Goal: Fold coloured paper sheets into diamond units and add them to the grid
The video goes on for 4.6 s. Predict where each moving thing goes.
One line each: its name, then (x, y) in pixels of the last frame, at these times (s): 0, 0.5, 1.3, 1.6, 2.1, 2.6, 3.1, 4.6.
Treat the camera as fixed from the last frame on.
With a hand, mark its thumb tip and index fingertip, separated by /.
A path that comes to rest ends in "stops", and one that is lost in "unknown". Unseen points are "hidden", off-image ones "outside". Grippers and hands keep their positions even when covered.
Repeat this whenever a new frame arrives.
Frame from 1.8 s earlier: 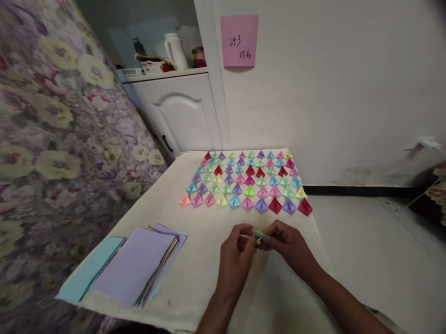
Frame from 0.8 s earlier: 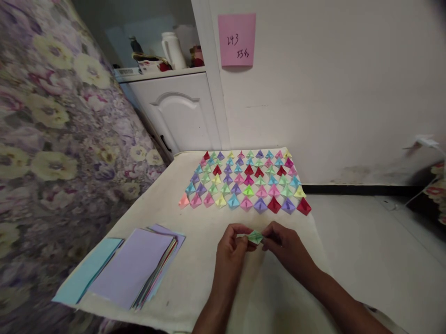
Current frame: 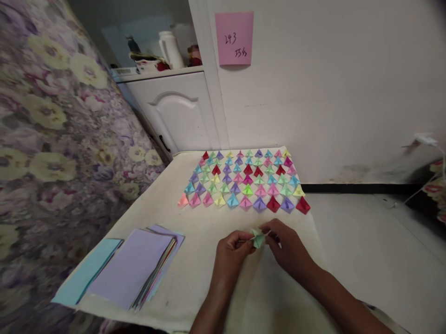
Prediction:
green folded paper diamond: (258, 239) (257, 240) (260, 242) (258, 240) (258, 238) (257, 238) (255, 236) (262, 248)
right hand: (269, 237)/(261, 233) (266, 235)/(264, 239) (270, 242)/(261, 240) (268, 240)/(262, 241) (267, 241)/(263, 245) (268, 240)/(266, 243) (265, 243)/(263, 247) (279, 234)/(269, 231)

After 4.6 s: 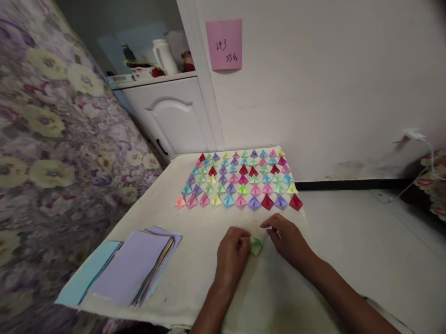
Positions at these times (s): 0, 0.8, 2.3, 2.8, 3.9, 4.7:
left hand: (245, 239)/(251, 238) (248, 244)/(252, 251) (239, 239)/(245, 241) (241, 238)/(245, 245) (238, 251)/(250, 243) (247, 251)/(250, 258)
right hand: (272, 231)/(263, 228) (270, 235)/(263, 239) (256, 243)/(254, 245) (256, 240)/(255, 246) (267, 239)/(259, 231) (271, 234)/(266, 233)

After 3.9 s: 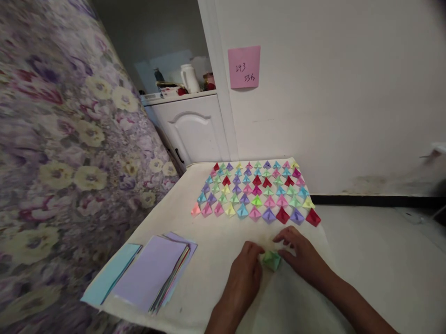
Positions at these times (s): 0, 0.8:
left hand: (255, 264)/(268, 257) (264, 265)/(268, 272)

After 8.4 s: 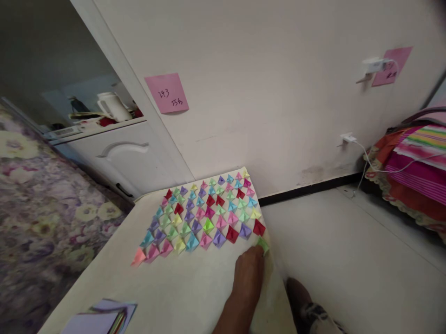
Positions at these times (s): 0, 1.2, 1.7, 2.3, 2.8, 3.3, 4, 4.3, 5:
lavender paper sheet: (91, 324) (91, 324) (91, 324) (91, 324) (91, 324) (91, 324) outside outside outside
left hand: (258, 258)/(263, 263) (247, 273)/(254, 269) outside outside outside outside outside outside outside

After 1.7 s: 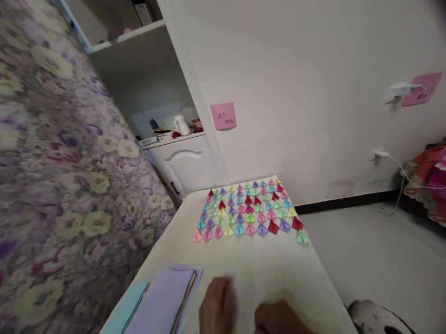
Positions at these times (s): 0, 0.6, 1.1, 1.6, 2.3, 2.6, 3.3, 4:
lavender paper sheet: (160, 302) (160, 302) (160, 302) (160, 302) (171, 297) (173, 297) (179, 288) outside
left hand: (227, 287)/(232, 284) (186, 308)/(181, 294) (181, 316)/(176, 301) (180, 317)/(176, 305) (176, 319)/(175, 314) (175, 318)/(175, 316) (169, 327)/(176, 319) outside
right hand: (258, 333)/(257, 325) (262, 325)/(263, 329) (262, 322)/(263, 325) (264, 321)/(266, 326) (265, 323)/(268, 331) (264, 324)/(268, 332) (262, 323)/(266, 331) outside

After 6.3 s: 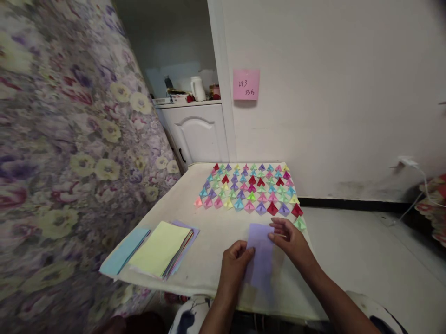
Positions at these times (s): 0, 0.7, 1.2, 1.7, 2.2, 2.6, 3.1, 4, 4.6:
lavender paper sheet: (260, 254) (253, 250) (247, 247) (243, 245) (234, 242) (234, 244) (241, 246) (243, 241) (245, 242)
left hand: (255, 249)/(255, 252) (250, 246)/(254, 242) (248, 245)/(251, 240) (250, 246)/(250, 242) (242, 242)/(240, 243) (242, 243)/(239, 243) (247, 245)/(247, 255) (250, 247)/(259, 261) (253, 248)/(256, 265)
right hand: (269, 236)/(270, 222) (260, 250)/(259, 234) (262, 248)/(260, 232) (264, 242)/(263, 230) (268, 242)/(265, 230) (265, 260)/(253, 235) (263, 252)/(252, 249) (263, 242)/(267, 246) (265, 243)/(265, 229)

